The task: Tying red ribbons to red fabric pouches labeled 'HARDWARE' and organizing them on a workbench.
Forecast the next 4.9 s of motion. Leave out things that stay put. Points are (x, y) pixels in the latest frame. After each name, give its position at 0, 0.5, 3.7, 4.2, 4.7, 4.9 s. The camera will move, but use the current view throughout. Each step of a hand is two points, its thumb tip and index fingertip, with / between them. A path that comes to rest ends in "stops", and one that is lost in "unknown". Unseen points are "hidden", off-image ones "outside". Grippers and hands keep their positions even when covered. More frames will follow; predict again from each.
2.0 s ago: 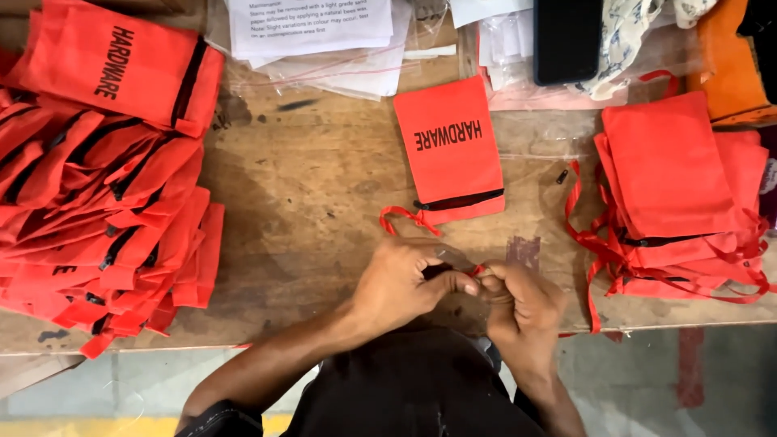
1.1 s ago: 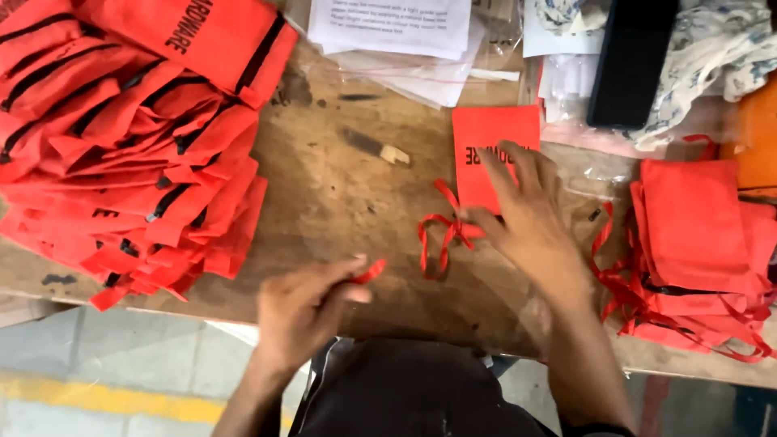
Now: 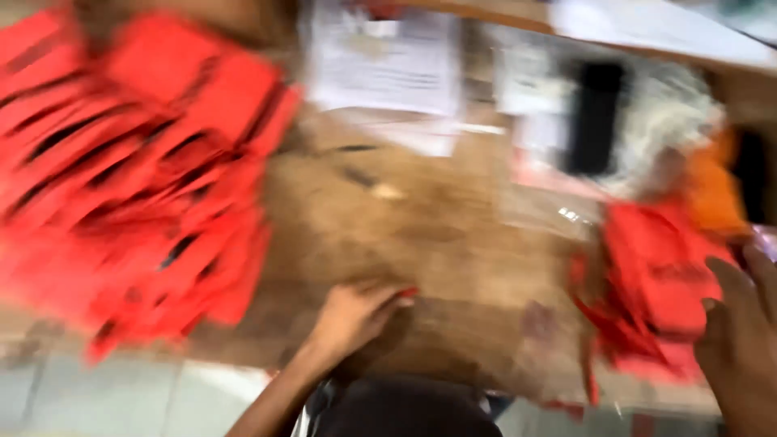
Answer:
red HARDWARE pouch: (194, 75) (172, 87) hidden (509, 247) (506, 238) (505, 236)
long red ribbon: (407, 294) (380, 292) hidden hidden hidden hidden
left hand: (404, 304)/(405, 289) (375, 305)/(379, 288) unknown
right hand: (705, 310)/(707, 263) (245, 164)/(221, 119) unknown

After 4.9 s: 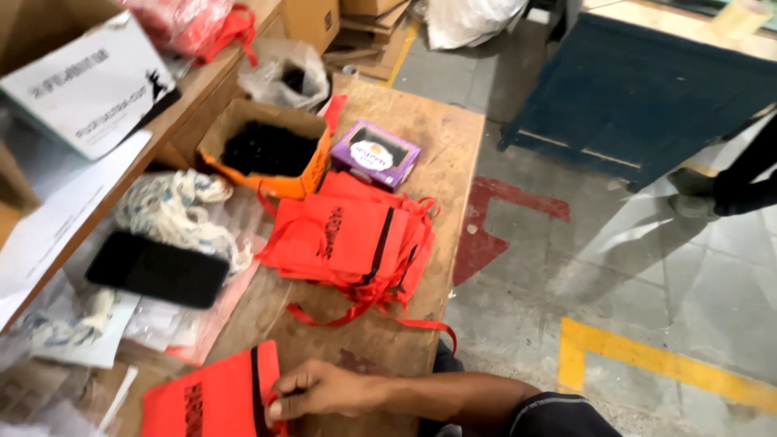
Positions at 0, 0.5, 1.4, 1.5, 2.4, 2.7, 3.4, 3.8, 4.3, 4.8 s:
red HARDWARE pouch: (212, 398) (199, 393) (174, 417) (173, 417) (178, 409) (178, 406) (175, 405) (166, 413) (146, 421) (189, 397)
left hand: (266, 419)/(264, 405) outside/(264, 427) outside outside outside/(248, 433) outside/(248, 433) outside/(242, 433) outside/(236, 433) outside/(229, 422) outside/(291, 412)
right hand: (273, 415)/(278, 428) (279, 389)/(276, 397) (261, 402)/(260, 407) (259, 403)/(259, 410) (266, 398)/(259, 403) (266, 396)/(259, 401) (265, 396)/(258, 401) (280, 403)/(272, 397) (276, 375)/(267, 369) outside

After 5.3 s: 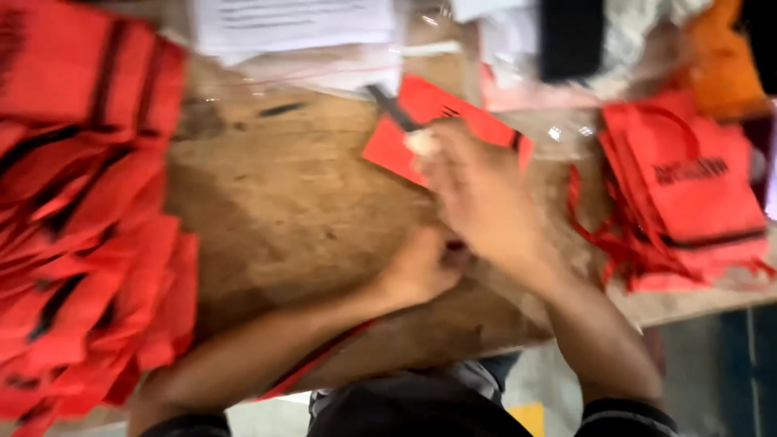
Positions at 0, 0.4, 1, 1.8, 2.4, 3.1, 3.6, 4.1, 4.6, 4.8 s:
red HARDWARE pouch: (431, 131) (469, 149) (473, 150) (472, 152) (472, 151) (472, 156) (477, 159) (476, 154) stops
small blade with taped handle: (403, 121) (540, 255) (534, 262) (529, 262) (534, 263) (520, 264) (523, 260) (535, 257) stops
left hand: (471, 258)/(492, 217) (494, 235)/(505, 220) (495, 235)/(503, 221) (497, 237)/(506, 222) (497, 237)/(505, 222) (499, 238)/(507, 223) (505, 252)/(516, 227) (504, 250)/(512, 225) (497, 237)/(504, 228) (494, 236)/(502, 227)
right hand: (432, 161)/(430, 137) (569, 283)/(556, 262) (568, 286)/(550, 268) (559, 286)/(544, 268) (565, 290)/(552, 270) (549, 280)/(531, 265) (549, 281)/(539, 256) (546, 276)/(552, 245) (546, 279)/(539, 256) (544, 281)/(548, 255)

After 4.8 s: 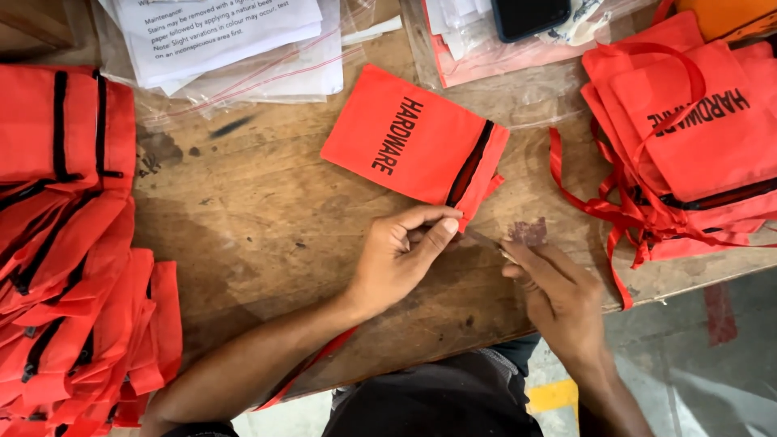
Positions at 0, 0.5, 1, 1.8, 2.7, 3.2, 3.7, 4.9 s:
small blade with taped handle: (493, 245) (494, 244) (495, 248) (505, 248) (499, 232) (496, 222) stops
long red ribbon: (328, 348) (328, 348) (328, 348) (328, 348) (328, 348) (326, 361) (381, 342) (386, 333)
right hand: (511, 268)/(510, 240) (514, 268)/(510, 245) (512, 275)/(517, 248) (514, 273)/(527, 241) (504, 206)/(490, 184) (517, 217)/(518, 206) (494, 230)/(501, 216) (486, 245)/(506, 221)

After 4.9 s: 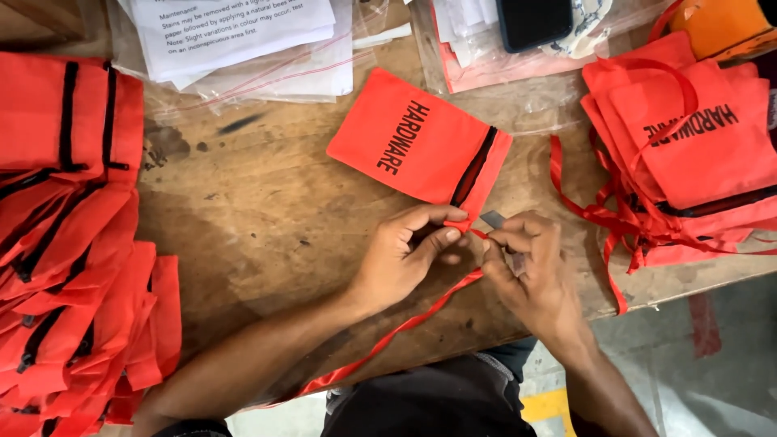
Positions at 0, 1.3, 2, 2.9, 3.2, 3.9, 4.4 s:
left hand: (452, 231)/(464, 215) (461, 240)/(465, 229) (462, 238)/(469, 226) (463, 248)/(468, 223) (457, 239)/(469, 225) (456, 237)/(468, 229) (456, 249)/(452, 223)
right hand: (489, 250)/(509, 227) (481, 260)/(510, 236) (489, 251)/(494, 239) (479, 252)/(481, 242) (477, 249)/(481, 238) (477, 247)/(480, 236) (475, 249)/(473, 241)

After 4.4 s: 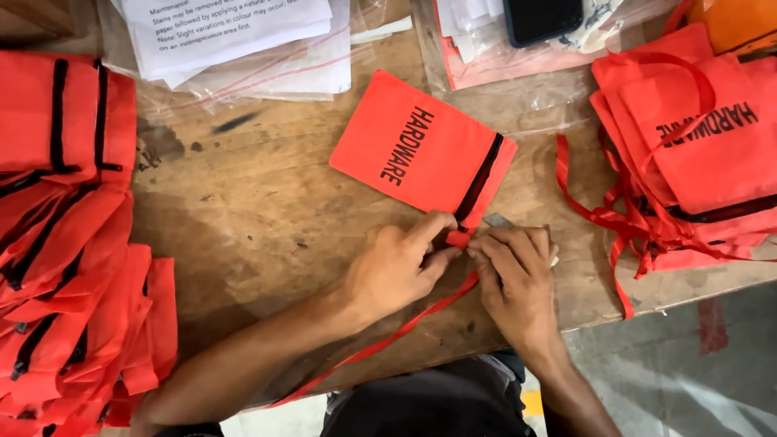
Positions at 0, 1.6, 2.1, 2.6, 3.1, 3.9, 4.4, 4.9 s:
red HARDWARE pouch: (421, 151) (457, 201) (394, 130) (441, 167) (428, 143) stops
long red ribbon: (398, 333) (354, 395) (377, 362) (394, 337) (410, 319) (416, 319) (409, 319) (402, 323)
left hand: (454, 252)/(450, 225) (390, 233)/(380, 210) (404, 182)/(394, 168) (453, 248)/(455, 227) (462, 237)/(467, 222) (462, 236)/(466, 219) (462, 239)/(466, 219) (464, 241)/(457, 216)

